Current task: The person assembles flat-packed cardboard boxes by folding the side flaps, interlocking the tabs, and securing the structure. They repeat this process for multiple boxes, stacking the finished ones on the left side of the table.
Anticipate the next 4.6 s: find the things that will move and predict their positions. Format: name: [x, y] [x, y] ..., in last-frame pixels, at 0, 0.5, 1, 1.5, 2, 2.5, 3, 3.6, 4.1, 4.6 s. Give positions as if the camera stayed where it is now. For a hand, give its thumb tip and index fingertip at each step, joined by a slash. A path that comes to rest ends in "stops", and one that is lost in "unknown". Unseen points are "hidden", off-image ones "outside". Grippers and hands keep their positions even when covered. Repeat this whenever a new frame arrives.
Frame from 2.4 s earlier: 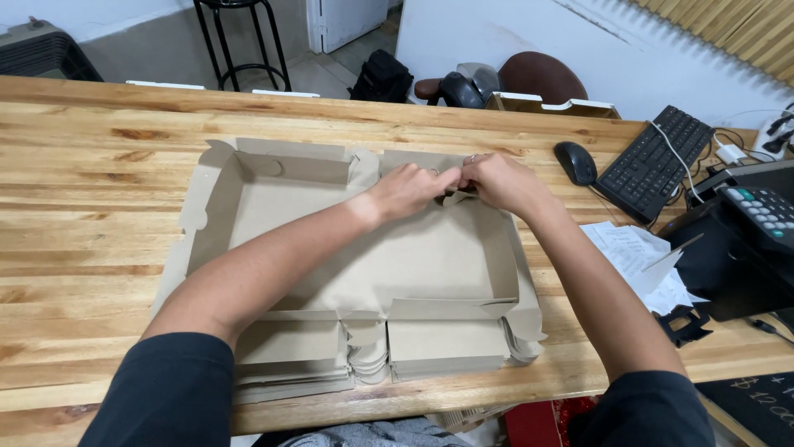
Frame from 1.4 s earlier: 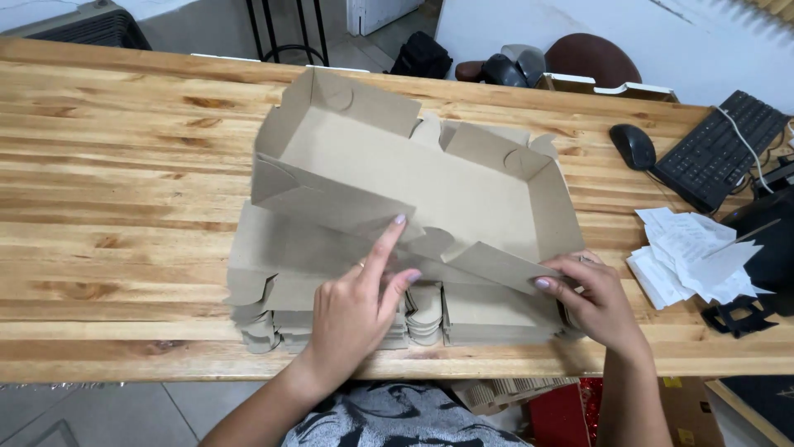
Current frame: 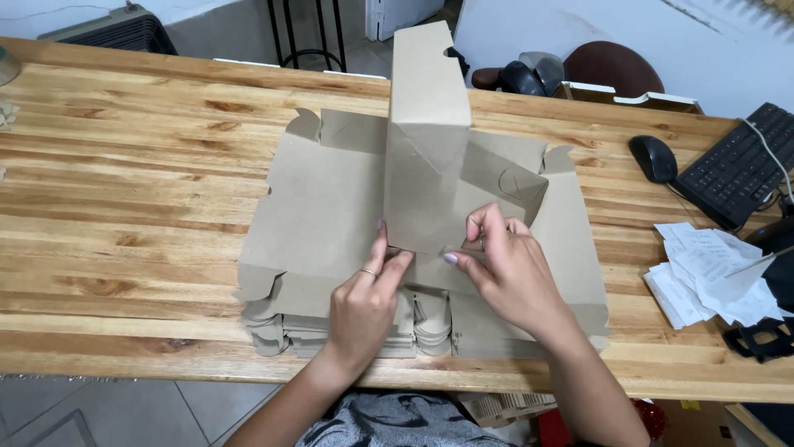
brown cardboard box: [447, 174] [427, 174] [403, 173] [347, 126] [453, 140] [502, 170] [483, 173] [462, 170] [486, 177] [496, 164]
left hand: [392, 269]/[406, 263] [379, 255]/[385, 244] [368, 206]/[305, 162] [260, 132]/[248, 90] [383, 113]/[376, 108] [432, 103]/[443, 67] [439, 256]/[427, 274] [453, 271]/[445, 275] [450, 211]/[461, 199] [449, 85]/[474, 73]
right hand: [454, 257]/[470, 241] [450, 265]/[474, 249] [380, 306]/[391, 295] [529, 254]/[527, 206] [617, 195]/[628, 170] [564, 234]/[567, 229] [510, 258]/[511, 259] [473, 272]/[473, 277] [559, 234]/[634, 191] [600, 163]/[665, 95]

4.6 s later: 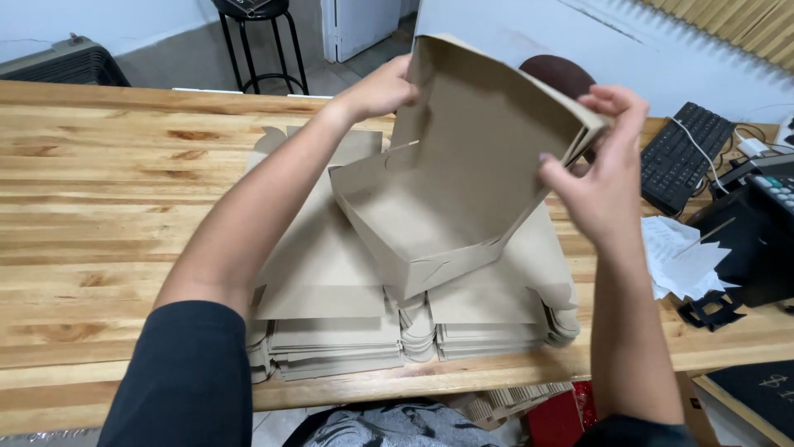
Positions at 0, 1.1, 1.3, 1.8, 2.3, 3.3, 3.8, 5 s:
brown cardboard box: [459, 168] [435, 219] [434, 222] [430, 224] [430, 227] [214, 157] [53, 173] [80, 179]
brown cardboard box: [341, 255] [341, 255] [341, 255] [341, 255] [341, 255] [341, 255] [341, 255] [358, 203]
left hand: [409, 99]/[431, 86] [342, 221]/[377, 203] [347, 226]/[384, 211] [393, 166]/[392, 152] [399, 177]/[397, 177] [113, 187]/[104, 151] outside [224, 272]/[222, 271]
right hand: [549, 159]/[594, 96] [511, 261]/[522, 228] [503, 271]/[514, 243] [468, 183]/[466, 164] [451, 183]/[453, 172] [306, 185]/[305, 148] [86, 187]/[131, 150] [340, 254]/[322, 255]

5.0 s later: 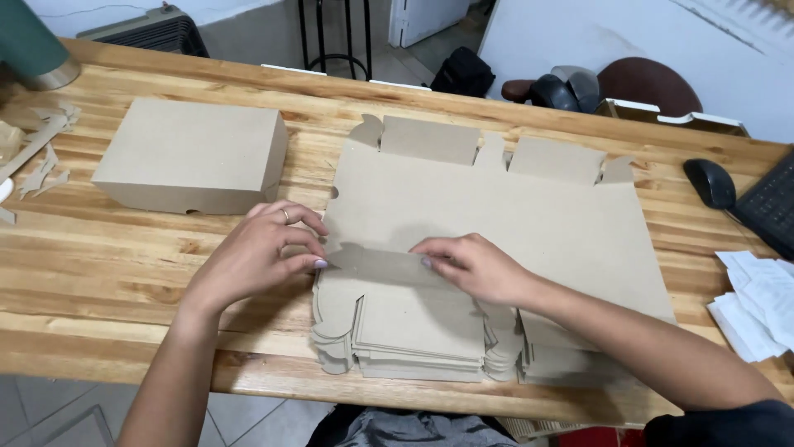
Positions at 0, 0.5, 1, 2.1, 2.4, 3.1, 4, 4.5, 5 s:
brown cardboard box: [490, 223] [500, 232] [502, 231] [494, 248] [493, 244] [503, 245] [508, 241] [517, 237] [510, 239]
left hand: [319, 267]/[316, 265] [353, 253]/[348, 252] [355, 263]/[354, 266] [349, 147]/[351, 142] [356, 141]/[360, 136] [384, 150]/[389, 158] [383, 141]/[393, 138] [379, 141]/[381, 134] [592, 380]/[581, 315]
right hand: [432, 263]/[410, 260] [414, 253]/[400, 260] [423, 281]/[407, 272] [419, 160]/[403, 151] [417, 170]/[406, 170] [419, 164]/[418, 145] [390, 149]/[393, 152] [415, 161]/[411, 145] [648, 297]/[622, 279]

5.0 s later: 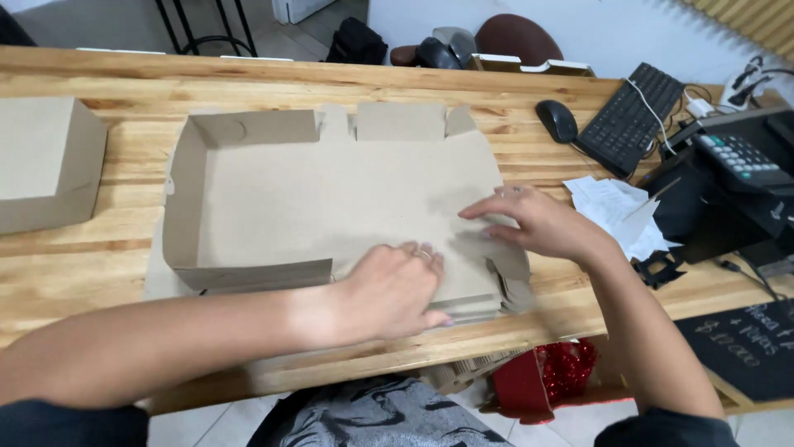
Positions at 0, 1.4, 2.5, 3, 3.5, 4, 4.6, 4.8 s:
brown cardboard box: [341, 199] [362, 214] [357, 219] [365, 235] [363, 218] [381, 195] [412, 162] [397, 156]
left hand: [446, 322]/[435, 262] [474, 273]/[478, 266] [425, 145]/[435, 141] [419, 161]/[436, 147] [371, 341]/[392, 318] [367, 245]/[359, 209] [383, 247]/[396, 237] [372, 251]/[385, 239]
right hand: [489, 232]/[465, 220] [513, 265]/[518, 263] [465, 140]/[464, 140] [478, 131]/[476, 121] [469, 286]/[458, 271] [482, 245]/[471, 235] [440, 230]/[429, 230] [427, 236]/[415, 223]

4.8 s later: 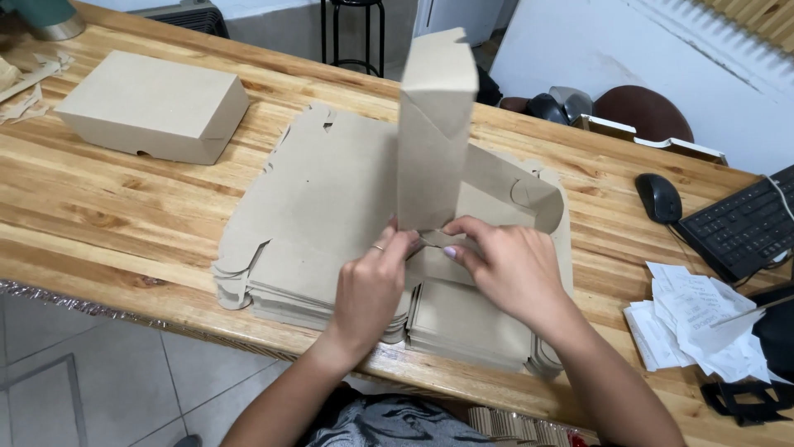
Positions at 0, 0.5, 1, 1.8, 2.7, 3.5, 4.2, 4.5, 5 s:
brown cardboard box: [453, 168] [408, 177] [465, 167] [492, 188] [487, 184] [456, 175] [468, 155] [500, 151] [496, 206]
left hand: [404, 247]/[419, 241] [355, 166]/[319, 128] [392, 100]/[424, 63] [443, 121]/[462, 126] [456, 271]/[453, 276] [463, 322]/[479, 280] [378, 127]/[388, 110] [384, 102]/[403, 100] [370, 191]/[438, 154]
right hand: [459, 250]/[453, 237] [419, 296]/[408, 276] [610, 220]/[617, 212] [537, 261]/[536, 259] [494, 265]/[495, 275] [501, 275]/[503, 267] [579, 186]/[575, 121] [594, 122]/[642, 52] [603, 215]/[613, 137]

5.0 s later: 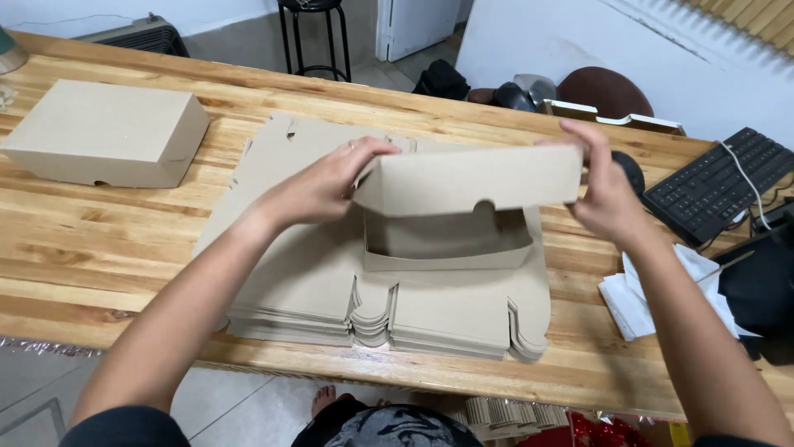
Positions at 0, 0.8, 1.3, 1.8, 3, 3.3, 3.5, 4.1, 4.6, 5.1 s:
brown cardboard box: [462, 199] [447, 220] [447, 225] [449, 224] [168, 113] [56, 74] [58, 88] [63, 92] stops
left hand: [336, 197]/[398, 154] [394, 173]/[393, 189] [427, 171]/[424, 166] [401, 167]/[399, 167] [62, 104]/[67, 79] outside outside [101, 168]/[121, 154] [254, 207]/[240, 182] [241, 211]/[232, 184]
right hand: [566, 196]/[565, 120] [553, 208]/[515, 213] [474, 173]/[475, 163] [489, 160]/[486, 158] [210, 94]/[225, 81] [67, 39]/[111, 40] [55, 52]/[113, 59] [236, 136]/[263, 112] [303, 330]/[315, 242] [304, 331]/[312, 254]

